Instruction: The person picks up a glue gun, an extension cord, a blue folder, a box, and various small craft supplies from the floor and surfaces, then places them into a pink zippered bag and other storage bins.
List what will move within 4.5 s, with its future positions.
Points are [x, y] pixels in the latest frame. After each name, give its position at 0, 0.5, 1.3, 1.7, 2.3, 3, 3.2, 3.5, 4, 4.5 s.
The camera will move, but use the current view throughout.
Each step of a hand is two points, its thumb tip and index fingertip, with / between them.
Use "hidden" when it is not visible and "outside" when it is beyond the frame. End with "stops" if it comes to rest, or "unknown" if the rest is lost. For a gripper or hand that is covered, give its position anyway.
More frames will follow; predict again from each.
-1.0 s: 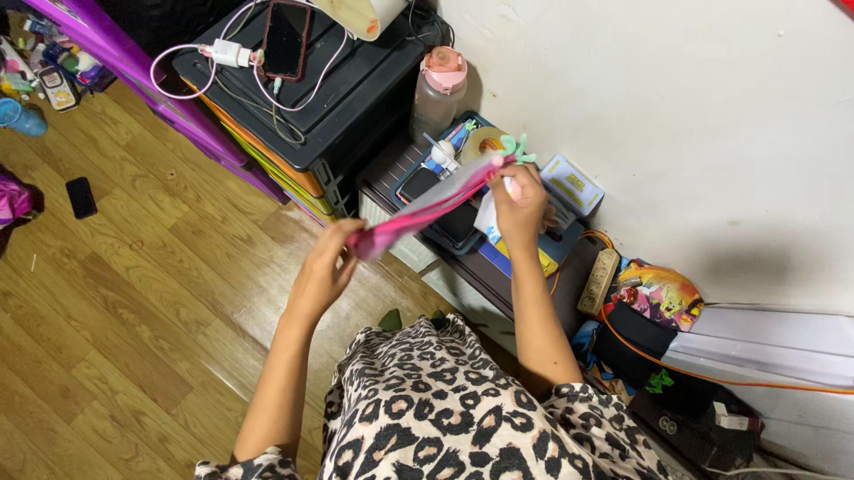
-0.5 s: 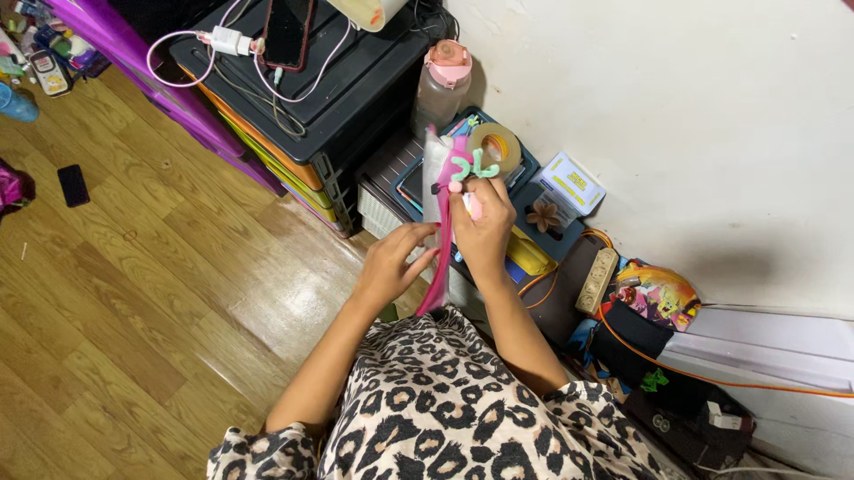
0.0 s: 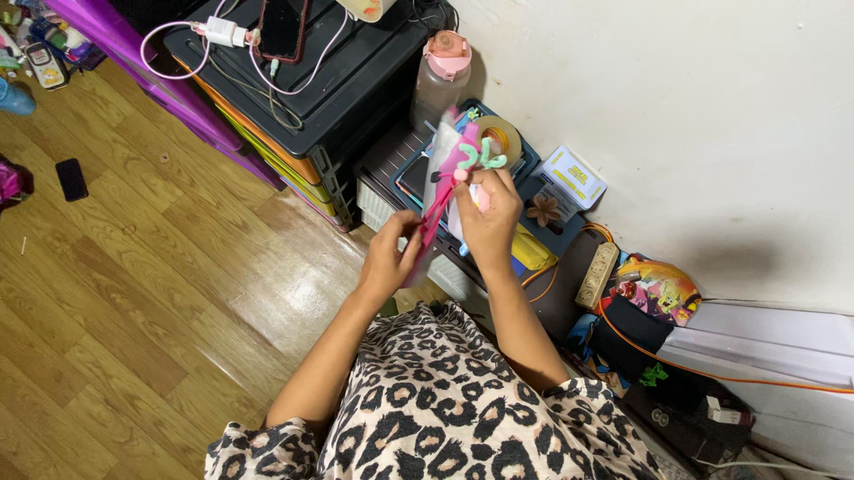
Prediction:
pink zippered mesh pouch: [439, 195] [446, 214] [436, 197] [425, 226] [398, 256] [401, 272] [402, 269] [405, 254] [413, 228] [395, 217]
bunch of mint green craft pieces and white-blue packet: [476, 181] [515, 194] [444, 204] [418, 248] hidden hidden hidden hidden hidden hidden
left hand: [423, 233]/[421, 220] [430, 258]/[423, 224] [443, 269]/[442, 218] [397, 245]/[421, 216] [375, 273]/[385, 259] [385, 268]/[387, 254] [384, 270]/[389, 255] [386, 279]/[382, 273] [336, 267]/[331, 259] [342, 252]/[314, 211]
right hand: [457, 180]/[467, 178] [516, 156]/[518, 154] [433, 228]/[429, 206] [499, 199]/[493, 161] [447, 242]/[439, 230] [406, 268]/[413, 252] [408, 266]/[408, 255] [416, 260]/[418, 254] [496, 190]/[504, 193] [496, 187]/[511, 181]

